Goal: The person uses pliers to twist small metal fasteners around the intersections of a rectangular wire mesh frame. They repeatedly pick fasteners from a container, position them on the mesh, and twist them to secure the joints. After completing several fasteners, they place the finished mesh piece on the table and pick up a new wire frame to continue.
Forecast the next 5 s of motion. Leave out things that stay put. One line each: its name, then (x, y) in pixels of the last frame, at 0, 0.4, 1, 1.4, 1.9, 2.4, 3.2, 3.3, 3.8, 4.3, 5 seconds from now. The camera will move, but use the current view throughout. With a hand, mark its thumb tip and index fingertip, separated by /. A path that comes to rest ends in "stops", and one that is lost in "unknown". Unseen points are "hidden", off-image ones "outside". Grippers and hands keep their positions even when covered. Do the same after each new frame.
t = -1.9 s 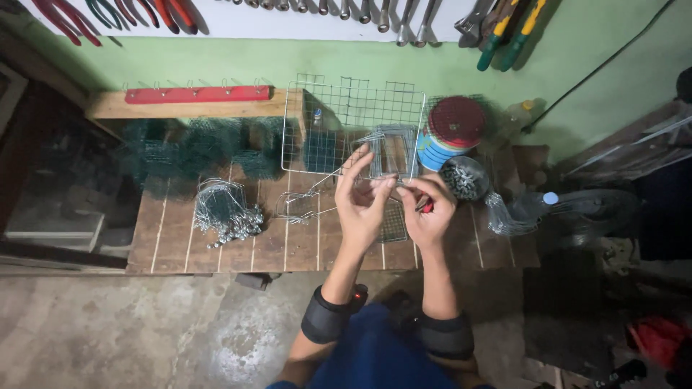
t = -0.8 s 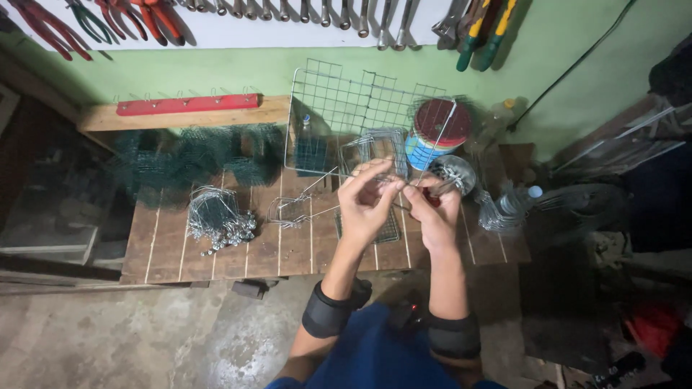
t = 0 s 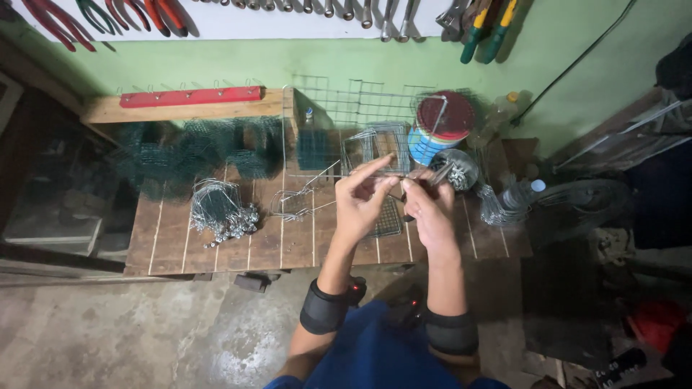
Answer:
left hand: (394, 181)/(390, 158) (397, 188)/(390, 153) (395, 185)/(381, 155) (395, 186)/(387, 156) (392, 191)/(385, 154) (388, 182)/(380, 159) (386, 188)/(384, 155) (385, 188)/(383, 154) (382, 178)/(379, 156) (379, 185)/(377, 155) (380, 180)/(379, 157)

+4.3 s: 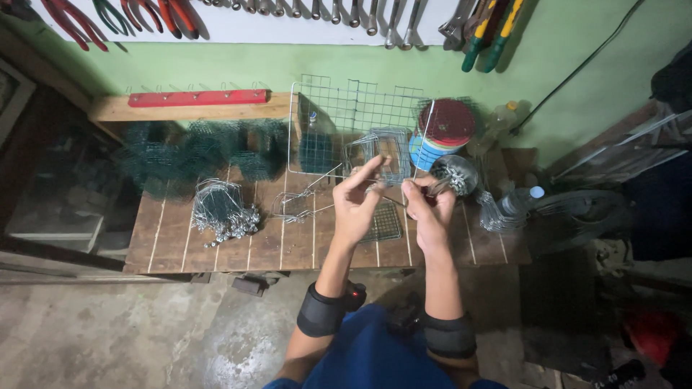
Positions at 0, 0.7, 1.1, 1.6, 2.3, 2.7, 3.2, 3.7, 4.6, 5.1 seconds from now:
rectangular wire frame with green mesh: (357, 132) (359, 131) (363, 131) (359, 127) (382, 129) (392, 131) (394, 134) (394, 133) (388, 149) (390, 143)
red-handled needle-nose pliers: (437, 189) (433, 189) (431, 188) (419, 196) (465, 184) (474, 188) (481, 189) (480, 191) (451, 197) (439, 187)
left hand: (381, 187)/(380, 157) (382, 181)/(381, 158) (382, 180)/(384, 160) (381, 179)/(372, 153) (380, 183)/(370, 147) (385, 188)/(377, 149) (388, 191)/(380, 152) (387, 191)/(380, 151) (359, 194)/(331, 138) (347, 171)/(328, 142)
right hand: (408, 186)/(407, 189) (407, 187)/(404, 184) (406, 187)/(408, 185) (394, 194)/(395, 197) (451, 175)/(445, 167) (460, 184)/(457, 175) (461, 183)/(469, 166) (456, 184)/(472, 153) (439, 187)/(425, 163) (419, 187)/(435, 152)

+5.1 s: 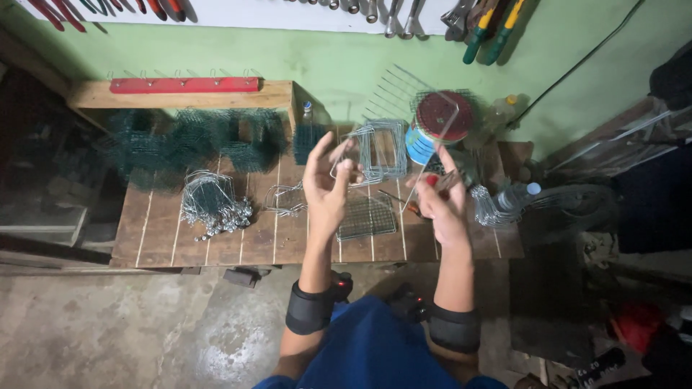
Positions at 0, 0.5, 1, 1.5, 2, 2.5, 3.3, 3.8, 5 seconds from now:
rectangular wire frame with green mesh: (394, 135) (391, 122) (394, 113) (403, 119) (413, 114) (411, 106) (397, 106) (392, 106) (406, 101)
red-handled needle-nose pliers: (442, 182) (444, 180) (421, 200) (417, 209) (433, 210) (448, 201) (443, 195) (446, 189) (443, 185)
left hand: (348, 163)/(329, 133) (376, 178)/(361, 141) (372, 175)/(364, 146) (374, 175)/(369, 147) (386, 181)/(381, 152) (390, 188)/(383, 158) (394, 186)/(382, 161) (393, 182)/(383, 164) (390, 180)/(384, 158)
right hand: (422, 181)/(438, 145) (418, 177)/(437, 149) (404, 188)/(406, 178) (393, 197)/(408, 187) (415, 196)/(426, 192) (422, 190)/(443, 195) (414, 185)/(437, 182) (415, 179)/(441, 174) (414, 182)/(433, 174)

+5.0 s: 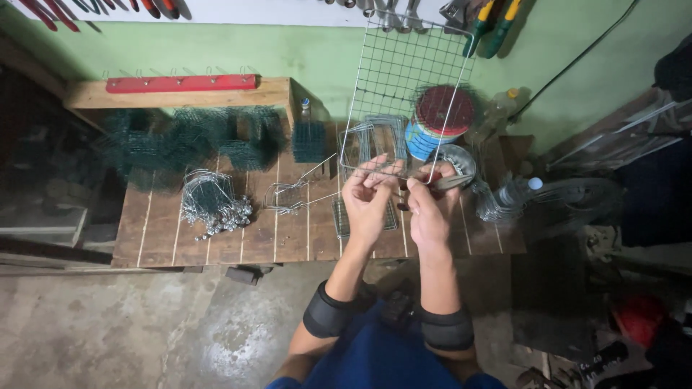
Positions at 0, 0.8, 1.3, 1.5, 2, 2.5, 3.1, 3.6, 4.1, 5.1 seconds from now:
rectangular wire frame with green mesh: (402, 99) (392, 100) (405, 97) (406, 108) (416, 112) (402, 109) (420, 109) (468, 108) (497, 115) (546, 135)
red-handled needle-nose pliers: (441, 185) (447, 186) (452, 189) (453, 186) (449, 189) (441, 191) (455, 192) (497, 184) (531, 201) (566, 224)
left hand: (388, 180)/(381, 158) (389, 177)/(381, 162) (396, 180)/(387, 167) (398, 183)/(390, 169) (402, 186)/(392, 173) (396, 184)/(388, 176) (416, 183)/(407, 177) (454, 187)/(432, 161) (465, 182)/(466, 169) (501, 205)/(511, 184)
right hand: (412, 182)/(430, 174) (421, 182)/(426, 165) (426, 184)/(432, 169) (425, 184)/(433, 170) (421, 183)/(431, 179) (410, 189)/(423, 178) (426, 187)/(439, 180) (470, 181)/(480, 174) (501, 196)/(536, 162) (531, 209)/(546, 199)

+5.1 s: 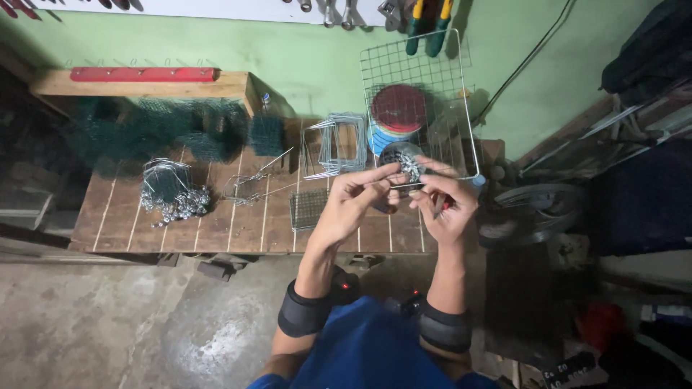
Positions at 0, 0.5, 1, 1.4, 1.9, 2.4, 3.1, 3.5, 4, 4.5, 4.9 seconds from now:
red-handled needle-nose pliers: (443, 202) (455, 195) (450, 191) (441, 190) (430, 186) (422, 184) (437, 190) (442, 190) (436, 192) (428, 191) (426, 189)
left hand: (382, 183)/(395, 164) (397, 188)/(407, 171) (404, 198)/(403, 165) (392, 185)/(396, 168) (388, 187)/(389, 163) (384, 183)/(384, 168) (390, 188)/(394, 172) (397, 191)/(399, 168) (385, 182)/(393, 166) (372, 178)/(381, 168) (384, 180)/(383, 163)
right hand: (414, 188)/(424, 178) (424, 187)/(437, 186) (421, 183)/(437, 183) (411, 183)/(428, 187) (400, 182)/(410, 172) (394, 185)/(406, 178) (412, 185)/(422, 177) (414, 185)/(427, 181) (407, 183)/(417, 181) (400, 183)/(407, 180) (398, 182)/(407, 178)

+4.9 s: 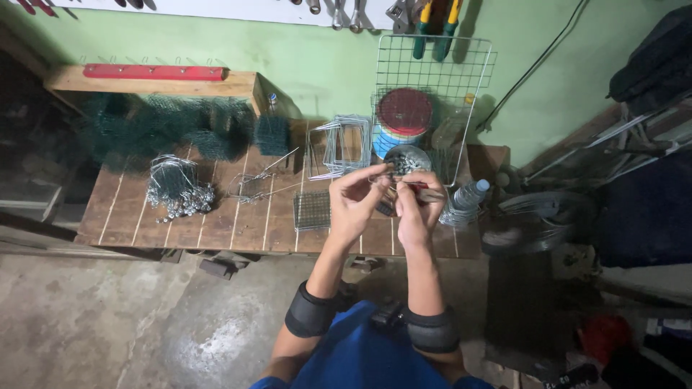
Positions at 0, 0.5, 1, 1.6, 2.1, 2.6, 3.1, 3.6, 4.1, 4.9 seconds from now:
rectangular wire frame with green mesh: (426, 111) (413, 127) (403, 149) (422, 136) (399, 136) (373, 137) (331, 114) (317, 94) (301, 77) (279, 93)
red-handled needle-nose pliers: (427, 193) (454, 194) (461, 195) (473, 198) (459, 195) (430, 195) (411, 181) (373, 179) (365, 137) (349, 149)
left hand: (385, 182)/(385, 166) (352, 174)/(355, 152) (336, 163)/(320, 127) (388, 199)/(357, 149) (390, 196)/(380, 154) (382, 188)/(354, 146) (350, 161)/(354, 145) (335, 146)/(337, 128) (315, 124)/(316, 106) (302, 137)/(300, 118)
right hand: (400, 185)/(408, 182) (445, 178)/(471, 150) (462, 176)/(458, 160) (467, 176)/(470, 172) (446, 173)/(450, 169) (409, 176)/(443, 149) (394, 167)/(395, 158) (356, 163)/(363, 149) (341, 132)/(358, 122) (327, 142)/(341, 120)

